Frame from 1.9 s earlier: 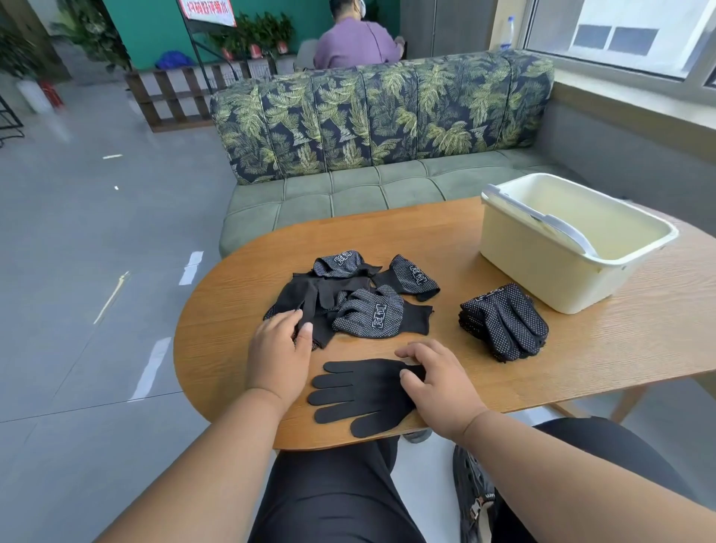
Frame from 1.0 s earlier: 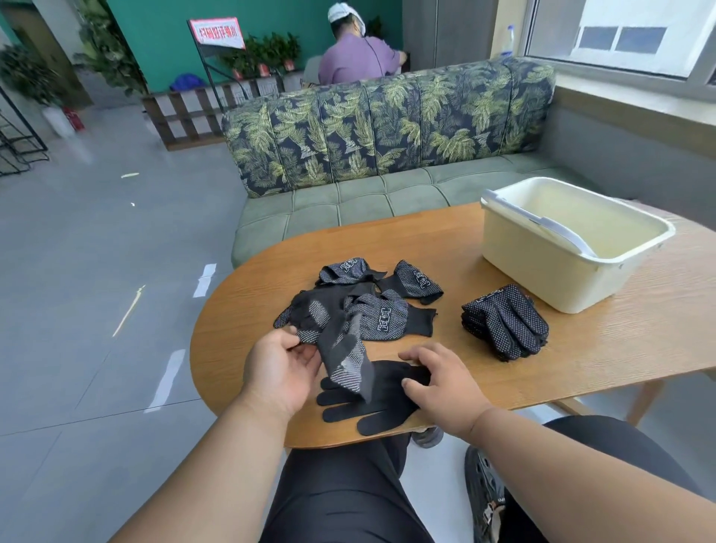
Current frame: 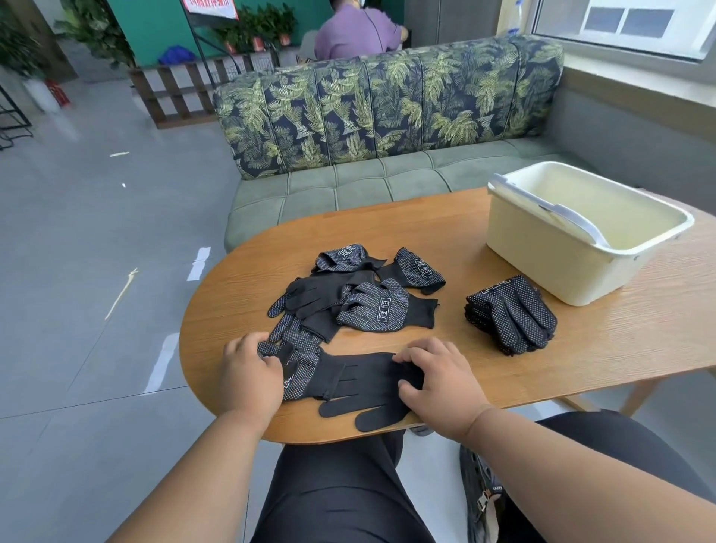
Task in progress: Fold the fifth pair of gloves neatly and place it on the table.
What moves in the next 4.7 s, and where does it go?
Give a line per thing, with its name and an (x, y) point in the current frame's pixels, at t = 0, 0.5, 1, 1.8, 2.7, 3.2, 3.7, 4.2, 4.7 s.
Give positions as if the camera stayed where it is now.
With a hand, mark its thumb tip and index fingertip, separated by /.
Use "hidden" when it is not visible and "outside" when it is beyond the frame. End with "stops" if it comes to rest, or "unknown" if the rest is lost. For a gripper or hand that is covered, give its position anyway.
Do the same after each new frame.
black dotted work glove with logo: hidden hidden hidden hidden (316, 316) (362, 363) (380, 355) (384, 380) (389, 378)
black dotted work glove: (295, 371) (293, 367) (308, 374) (243, 388) stops
left hand: (266, 358)/(269, 336) (283, 357)/(287, 334) (306, 338)/(306, 320) (322, 328)/(321, 311) (276, 287)/(277, 267) (314, 327)/(320, 317) (354, 345)/(351, 339) (346, 365)/(346, 355) (359, 392)/(370, 375)
right hand: (403, 380)/(394, 360) (402, 379)/(394, 361) (403, 376)/(394, 361) (406, 375)/(397, 362) (400, 373)/(398, 349) (395, 347)/(383, 353) (405, 335)/(389, 335) (418, 359)/(416, 361) (422, 374)/(418, 339)

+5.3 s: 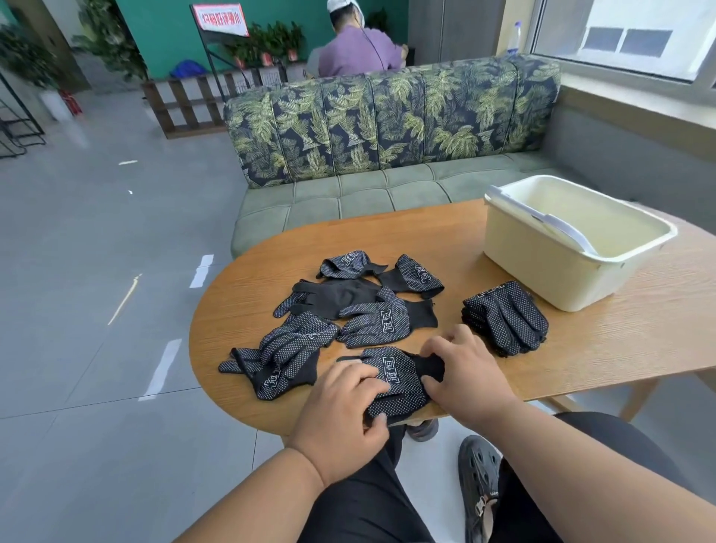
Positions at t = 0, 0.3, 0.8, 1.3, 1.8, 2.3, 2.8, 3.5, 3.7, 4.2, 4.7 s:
black work glove, plain side up: hidden hidden hidden hidden (390, 378) (377, 313) (367, 355) (372, 362) (367, 366) (385, 388) (401, 386)
black dotted work glove with logo: (394, 378) (395, 378) (392, 379) (390, 381) (394, 370) (386, 346) (383, 365) (385, 371) (379, 372) (393, 387) (403, 385)
left hand: (379, 415)/(385, 390) (391, 406)/(386, 404) (394, 409)/(388, 396) (399, 423)/(390, 395) (406, 398)/(393, 371) (352, 345)/(363, 334) (353, 344)/(368, 337) (357, 359)/(372, 348) (345, 357)/(360, 350) (327, 350)/(334, 342) (360, 377)/(357, 369)
right hand: (422, 377)/(422, 355) (425, 380)/(424, 368) (442, 396)/(422, 367) (445, 396)/(421, 371) (423, 354)/(427, 351) (401, 302)/(416, 311) (385, 317)/(412, 333) (393, 333)/(406, 338) (386, 332)/(405, 336) (430, 359)/(441, 372) (446, 353)/(453, 372)

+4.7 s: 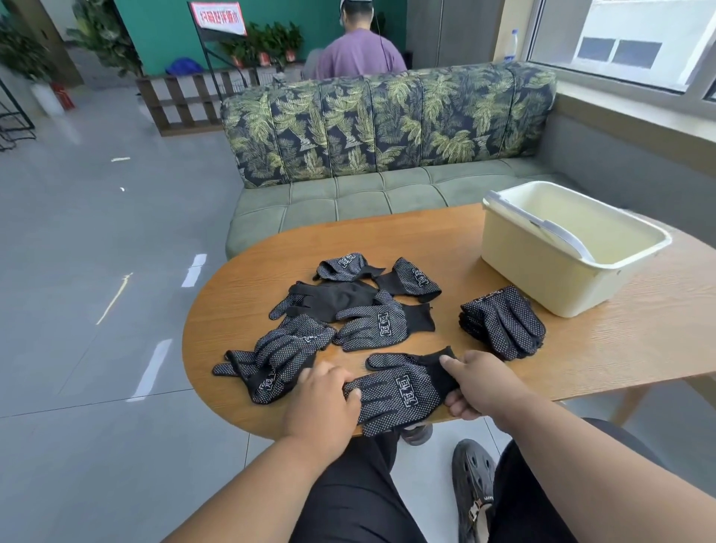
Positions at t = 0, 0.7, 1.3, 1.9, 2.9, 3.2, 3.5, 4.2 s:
black work glove, plain side up: (401, 392) (396, 359) (376, 351) (372, 324) (389, 379) stops
black dotted work glove with logo: (401, 390) (394, 356) (376, 334) (371, 315) (386, 382) stops
left hand: (358, 381)/(354, 373) (381, 408)/(371, 361) (361, 364)/(370, 348) (362, 359)/(372, 356) (351, 393)/(349, 375) (345, 393)/(342, 396) (349, 396)/(345, 378) (358, 367)/(357, 351)
right hand: (444, 357)/(451, 376) (420, 310)/(412, 329) (403, 299)/(396, 316) (399, 285)/(381, 290) (434, 376)/(444, 383) (437, 379)/(448, 385) (443, 387)/(454, 398) (417, 380)/(419, 370)

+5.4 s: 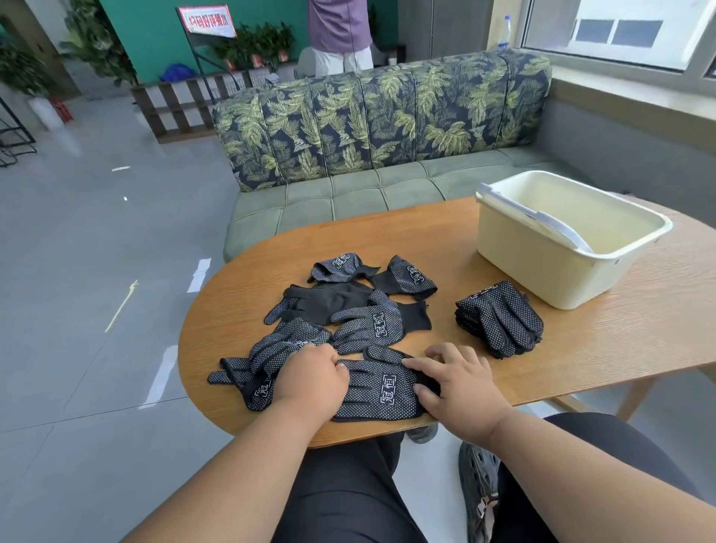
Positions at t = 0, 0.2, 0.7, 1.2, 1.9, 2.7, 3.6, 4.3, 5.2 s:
black work glove, plain side up: (383, 386) (383, 385) (382, 385) (382, 385) (387, 385) (385, 384) (405, 385) (405, 389) (396, 386)
black dotted work glove with logo: (383, 387) (383, 386) (382, 386) (382, 386) (386, 386) (384, 385) (404, 384) (404, 389) (395, 385)
left hand: (340, 358)/(337, 358) (352, 354)/(339, 354) (347, 344)/(343, 348) (345, 346)/(349, 339) (376, 337)/(373, 342) (384, 336)/(381, 330) (412, 380)/(412, 381) (404, 371)/(404, 368) (389, 383)/(375, 343)

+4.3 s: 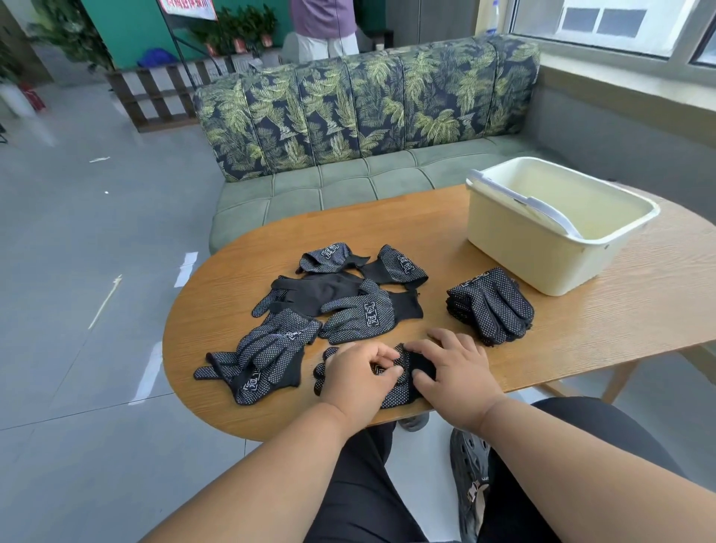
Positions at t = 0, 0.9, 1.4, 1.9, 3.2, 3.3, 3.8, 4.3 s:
black work glove, plain side up: (397, 378) (388, 377) (373, 379) (378, 378) (384, 375) (384, 375) (399, 373) (392, 371)
black dotted work glove with logo: (396, 378) (387, 376) (373, 377) (377, 378) (383, 375) (383, 375) (399, 372) (387, 367)
left hand: (396, 361)/(396, 358) (381, 373)/(366, 334) (342, 398)/(325, 400) (350, 384)/(334, 386) (365, 371)/(356, 374) (363, 369)/(354, 372) (385, 382)/(388, 351) (403, 395)/(394, 386)
right hand: (416, 369)/(406, 343) (403, 373)/(407, 344) (402, 373)/(408, 345) (405, 373)/(408, 336) (405, 374)/(407, 336) (405, 374)/(407, 336) (412, 368)/(427, 355) (414, 366)/(417, 350)

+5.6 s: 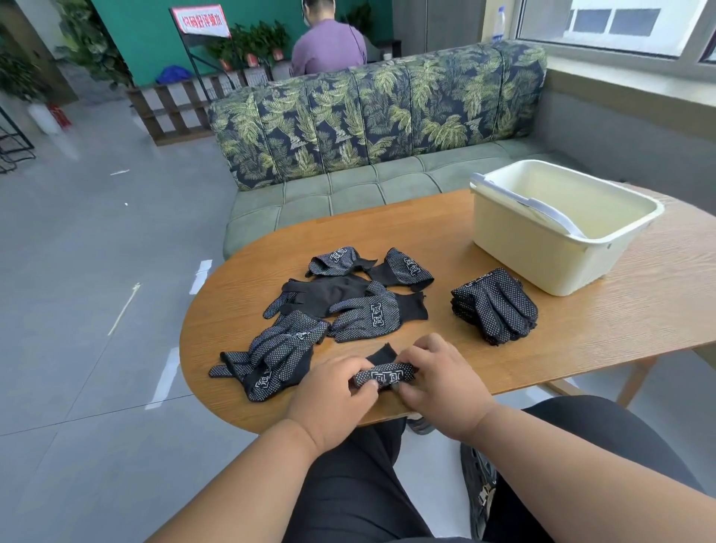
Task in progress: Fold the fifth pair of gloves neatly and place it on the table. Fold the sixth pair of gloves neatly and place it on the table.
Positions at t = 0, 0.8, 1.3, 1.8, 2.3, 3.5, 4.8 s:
black work glove, plain side up: (383, 371) (428, 350) (419, 343) (437, 337) (437, 337) (437, 337) hidden
black dotted work glove with logo: (383, 374) (428, 350) (419, 342) (437, 336) (437, 336) (437, 336) hidden
black dotted work glove: (255, 377) (255, 377) (255, 377) (255, 377) (255, 377) (267, 365) (259, 358)
black work glove with dotted palm: (281, 345) (281, 345) (281, 345) (275, 336) (285, 340) (383, 373) (394, 364)
grey dotted glove with black cuff: (375, 312) (375, 312) (375, 319) (356, 351) (352, 343) stops
left hand: (374, 380)/(374, 366) (372, 358)/(365, 338) (365, 360)/(363, 352) (325, 366)/(315, 353) (263, 339)/(273, 340) (294, 372)/(285, 353) (303, 364)/(288, 348)
right hand: (396, 384)/(395, 366) (433, 348)/(443, 314) (431, 361)/(424, 346) (416, 373)/(421, 377) (421, 374)/(425, 375) (406, 356)/(414, 367) (428, 348)/(432, 347)

